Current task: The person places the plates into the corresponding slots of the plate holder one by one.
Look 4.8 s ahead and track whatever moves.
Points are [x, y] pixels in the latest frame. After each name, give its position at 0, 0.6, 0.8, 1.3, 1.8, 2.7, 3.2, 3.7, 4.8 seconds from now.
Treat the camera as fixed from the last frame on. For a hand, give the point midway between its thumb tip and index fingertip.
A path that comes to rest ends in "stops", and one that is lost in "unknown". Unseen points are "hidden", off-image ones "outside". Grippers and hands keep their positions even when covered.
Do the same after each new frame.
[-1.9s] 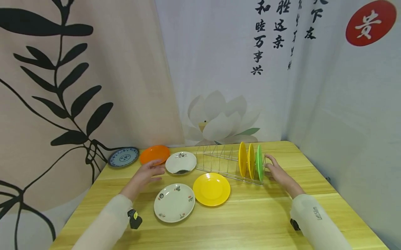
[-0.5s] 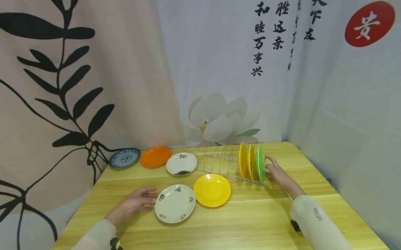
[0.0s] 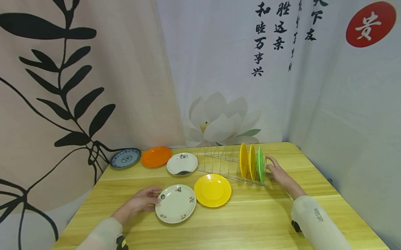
cream plate with small floral prints: [176, 203] [175, 204] [171, 202] [166, 194] [165, 186] [177, 170] [184, 164] [194, 159] [215, 147]
left hand: [158, 196] [158, 195] [154, 192] [146, 188] [147, 179] [158, 165] [165, 158] [175, 153] [198, 140]

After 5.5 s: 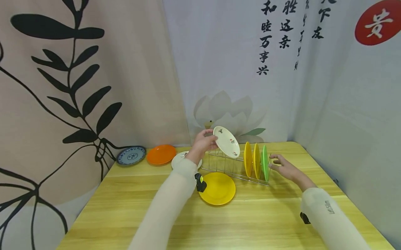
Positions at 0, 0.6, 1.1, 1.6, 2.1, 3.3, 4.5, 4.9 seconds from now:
cream plate with small floral prints: [226, 142] [230, 144] [234, 146] [238, 151] [240, 157] stops
left hand: [212, 134] [217, 135] [223, 137] [229, 142] [223, 145] [187, 175] [196, 184] [198, 185]

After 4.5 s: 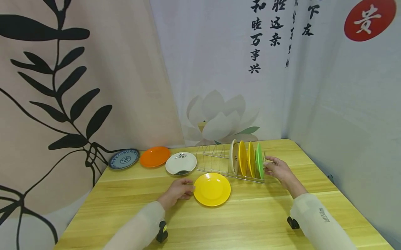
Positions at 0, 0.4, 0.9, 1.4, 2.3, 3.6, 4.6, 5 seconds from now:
yellow plastic plate: [212, 190] [212, 190] [212, 190] [209, 190] [195, 183] [194, 152] [207, 138] [213, 139]
left hand: [190, 185] [192, 186] [193, 188] [190, 187] [178, 176] [177, 145] [193, 132] [201, 132]

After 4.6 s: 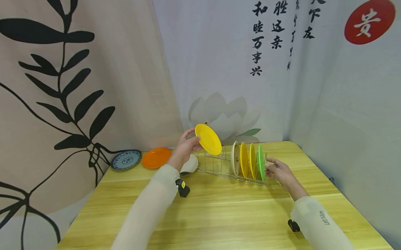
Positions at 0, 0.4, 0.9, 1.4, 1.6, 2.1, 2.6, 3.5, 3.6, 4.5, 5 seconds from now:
yellow plastic plate: [209, 139] [215, 140] [220, 144] [225, 150] [227, 157] stops
white plate with black ink motif: [189, 165] [189, 165] [189, 165] [189, 165] [189, 165] [189, 165] [189, 165] [189, 165] [189, 165] [189, 165] [181, 160]
left hand: [195, 133] [203, 133] [211, 137] [217, 143] [215, 146] [198, 146] [173, 152] [159, 167] [161, 168] [166, 169] [168, 170]

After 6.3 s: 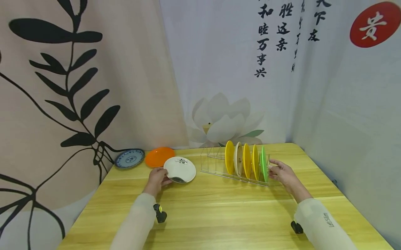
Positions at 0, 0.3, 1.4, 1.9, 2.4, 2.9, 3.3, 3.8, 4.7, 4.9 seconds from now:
white plate with black ink motif: [180, 169] [177, 170] [177, 151] [182, 145] [194, 139] [210, 140] [216, 143] [219, 147] [222, 156] [222, 156]
left hand: [163, 170] [160, 170] [159, 148] [166, 141] [179, 135] [196, 134] [204, 137] [210, 140] [179, 146] [165, 150]

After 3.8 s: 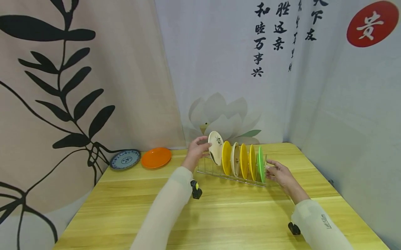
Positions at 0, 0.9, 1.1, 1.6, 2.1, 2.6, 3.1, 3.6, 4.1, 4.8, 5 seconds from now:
white plate with black ink motif: [216, 148] [219, 156] stops
orange plastic plate: [156, 158] [156, 158] [156, 158] [156, 158] [156, 158] [156, 158] [162, 152] [164, 156] [164, 159] [166, 158] [169, 156]
left hand: [206, 141] [175, 146] [161, 151] [144, 164] [146, 166] [147, 166] [147, 168] [146, 170] [146, 165] [146, 156] [148, 154]

